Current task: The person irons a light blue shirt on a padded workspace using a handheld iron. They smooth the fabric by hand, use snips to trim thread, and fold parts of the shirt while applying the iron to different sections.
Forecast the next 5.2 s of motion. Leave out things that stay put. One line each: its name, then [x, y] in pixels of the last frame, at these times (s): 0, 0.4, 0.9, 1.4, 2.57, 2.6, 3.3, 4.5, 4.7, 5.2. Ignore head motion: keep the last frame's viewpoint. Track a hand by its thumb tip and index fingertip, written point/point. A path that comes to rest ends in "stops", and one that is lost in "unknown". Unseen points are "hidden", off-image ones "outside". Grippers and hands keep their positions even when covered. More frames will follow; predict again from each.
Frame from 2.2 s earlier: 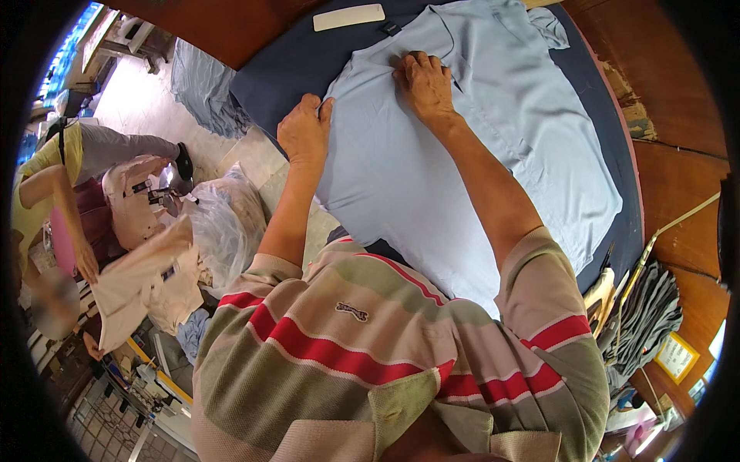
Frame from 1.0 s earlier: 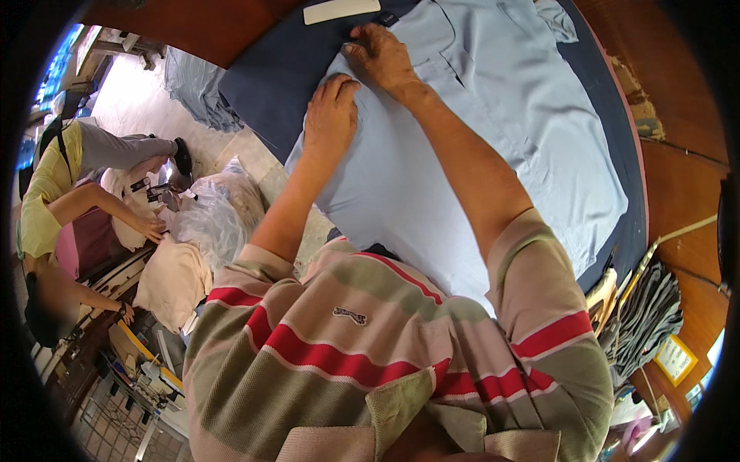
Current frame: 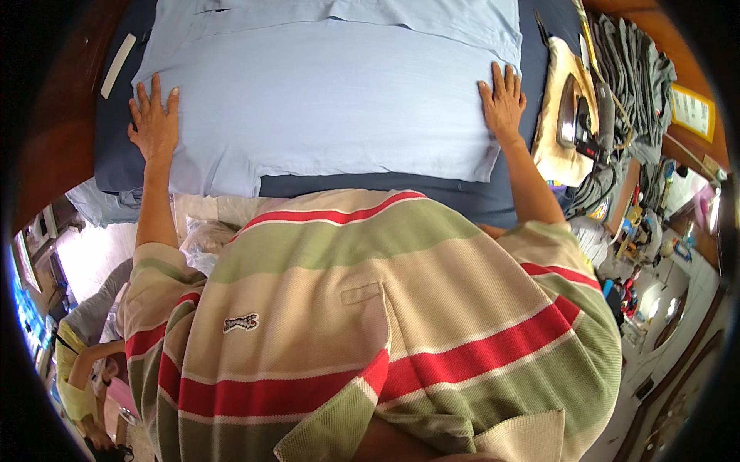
light blue shirt: [330, 64] [333, 62] [326, 63] [347, 61] [339, 68] [341, 68] [338, 73] [358, 55] [337, 50] [337, 50]
right hand: [478, 80]/[494, 63] [474, 132]/[495, 113] [488, 156]/[494, 162] [488, 158]/[496, 157] [461, 166]/[470, 156] [446, 172]/[451, 159] [418, 181]/[419, 180] [474, 115]/[500, 99] [480, 89]/[502, 75] [591, 103]/[599, 103]

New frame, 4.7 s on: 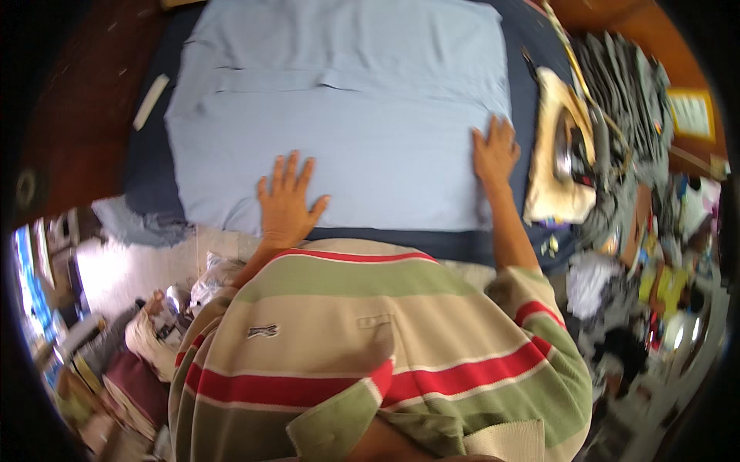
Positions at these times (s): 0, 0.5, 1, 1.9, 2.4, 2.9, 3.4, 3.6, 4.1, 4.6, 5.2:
light blue shirt: [341, 110] [341, 110] [326, 97] [294, 106] [280, 122] [285, 126] [280, 131] [281, 134] [276, 123] [301, 148] [280, 118]
steam iron with grey handle: [576, 152] [579, 147] [498, 131] [184, 153] [168, 141] [171, 160] [170, 169] [167, 174] [170, 141] [199, 177] [311, 171]
left hand: [324, 198]/[310, 161] [325, 187]/[305, 153] [196, 163]/[189, 167] [196, 168]/[196, 176] [195, 169]/[195, 177] [195, 171]/[196, 177] [193, 182]/[192, 187] [193, 182]/[193, 187] [193, 183]/[193, 189] [191, 180]/[190, 186] [182, 170]/[173, 163]
right hand: [474, 133]/[495, 117] [589, 132]/[598, 131] [515, 118]/[523, 82] [182, 124]/[209, 97] [161, 118]/[183, 91] [172, 143]/[188, 112] [173, 158]/[183, 125] [165, 165]/[175, 131] [159, 115]/[183, 89] [197, 158]/[218, 124] [324, 147]/[341, 121]

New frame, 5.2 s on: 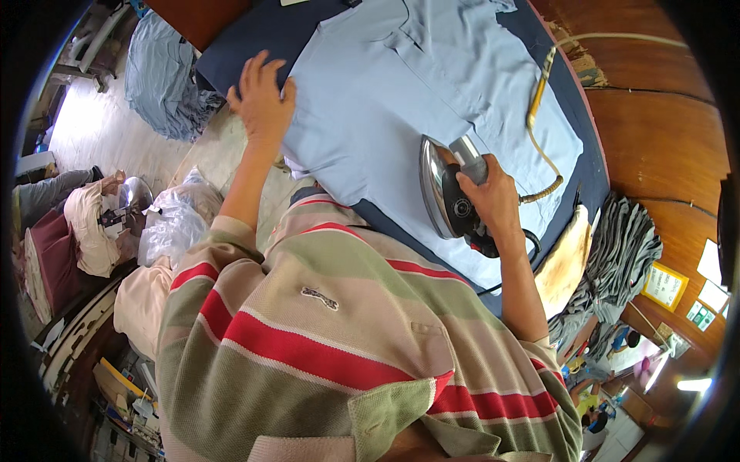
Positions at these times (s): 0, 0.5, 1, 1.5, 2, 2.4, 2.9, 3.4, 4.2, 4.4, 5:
light blue shirt: [434, 121] [442, 130] [435, 124] [435, 124] [435, 124] [435, 124] [445, 127] [447, 127] [458, 145] [463, 154] [463, 154]
steam iron with grey handle: [454, 191] [416, 111] [450, 166] [497, 172] [501, 178] [540, 248] [537, 235] [485, 157] [445, 129] [417, 195] [415, 225]
left hand: [288, 79]/[284, 66] [321, 45]/[328, 30] [363, 48]/[374, 35] [395, 51]/[409, 35] [387, 45]/[401, 30] [386, 43]/[402, 28] [432, 60]/[426, 54] [446, 52]/[436, 48] [374, 50]/[386, 37] [375, 49]/[387, 37] [377, 71]/[390, 51]
right hand: [458, 174]/[475, 164] [410, 82]/[431, 77] [455, 152]/[471, 141] [502, 136]/[514, 148] [512, 148]/[522, 156] [561, 224]/[565, 228] [550, 214]/[558, 211] [486, 127]/[500, 125] [430, 91]/[444, 73] [412, 191]/[418, 167] [410, 237]/[417, 212]

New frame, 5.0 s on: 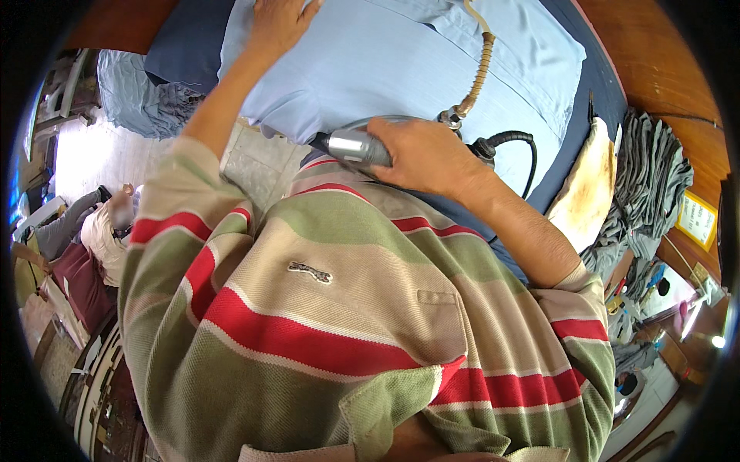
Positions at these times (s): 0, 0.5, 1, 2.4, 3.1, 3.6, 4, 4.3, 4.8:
light blue shirt: [405, 58] [417, 62] [392, 66] [392, 66] [392, 66] [392, 66] [392, 66] [392, 66] [402, 66]
steam iron with grey handle: [382, 148] [363, 118] [408, 107] [528, 208] [543, 185] [558, 157] [556, 154] [566, 147] [565, 126]
left hand: [313, 7]/outside [303, 138]/[298, 135] [324, 109]/[320, 91] [432, 174]/[455, 154] [414, 166]/[434, 139] outside outside outside [437, 15]/[434, 8]
right hand: [377, 162]/[382, 133] [332, 88]/[360, 71] [386, 76]/[401, 53] [549, 195]/[553, 189] [566, 171]/[570, 168] [586, 134]/[583, 143] [582, 123]/[583, 131] [589, 123]/[592, 127] [577, 101]/[579, 100]

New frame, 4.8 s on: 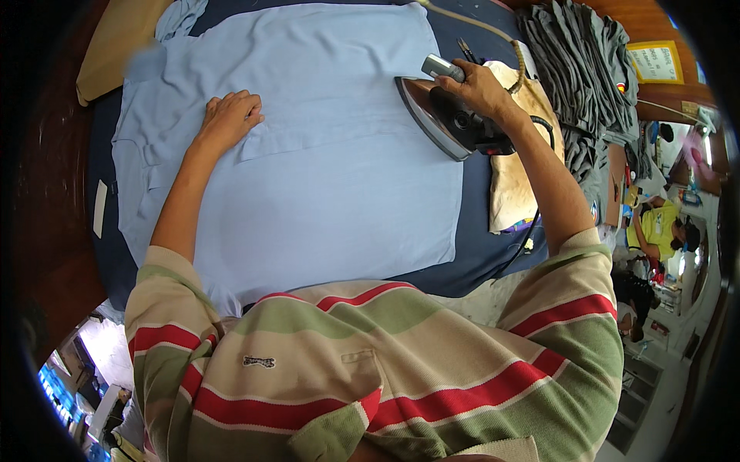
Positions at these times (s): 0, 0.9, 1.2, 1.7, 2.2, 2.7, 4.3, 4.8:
steam iron with grey handle: [449, 115] [430, 114] [435, 111] [434, 123] [408, 124] [390, 122] [451, 150] [429, 152]
left hand: [257, 119]/[250, 115] [348, 128]/[348, 104] [371, 126]/[370, 101] [356, 126]/[350, 91] [333, 139]/[325, 92] [263, 146]/[260, 118] [261, 148]/[258, 115] unknown
right hand: [439, 82]/[447, 71] [422, 85]/[430, 70] [426, 79]/[438, 64] [430, 115]/[434, 97] [391, 110]/[398, 92] [372, 111]/[382, 94] [445, 142]/[459, 127] [434, 163]/[434, 139]

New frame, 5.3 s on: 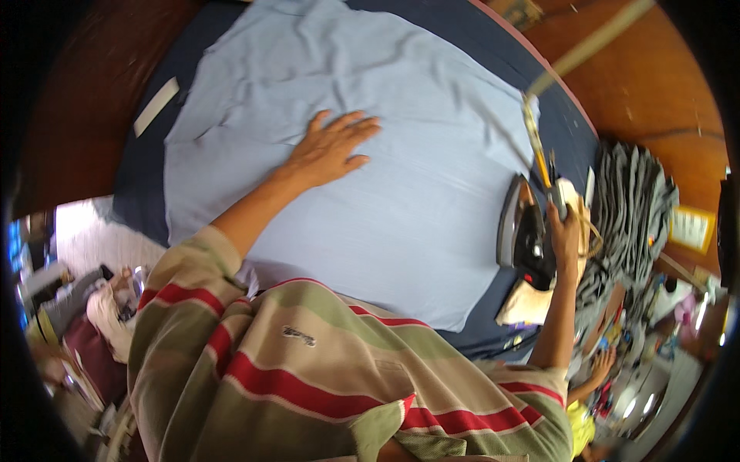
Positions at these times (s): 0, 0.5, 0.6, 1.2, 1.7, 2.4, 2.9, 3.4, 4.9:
steam iron with grey handle: [528, 231] [441, 182] [433, 172] [433, 170] [432, 171] [419, 179] [411, 172] [400, 139] [417, 143]
left hand: [362, 157]/[375, 127] [235, 94]/[223, 90] [240, 91]/[230, 91] [217, 117]/[210, 113] [225, 101]/[216, 99] [241, 82]/[232, 89] [230, 83]/[222, 87] [241, 78]/[232, 84] [250, 74]/[241, 80]
right hand: [548, 204]/[555, 202] [437, 151]/[456, 142] [425, 137]/[444, 133] [428, 134]/[443, 128] [424, 133]/[443, 132] [400, 161]/[420, 143] [390, 144]/[414, 129] [380, 104]/[395, 94] [400, 111]/[414, 106]

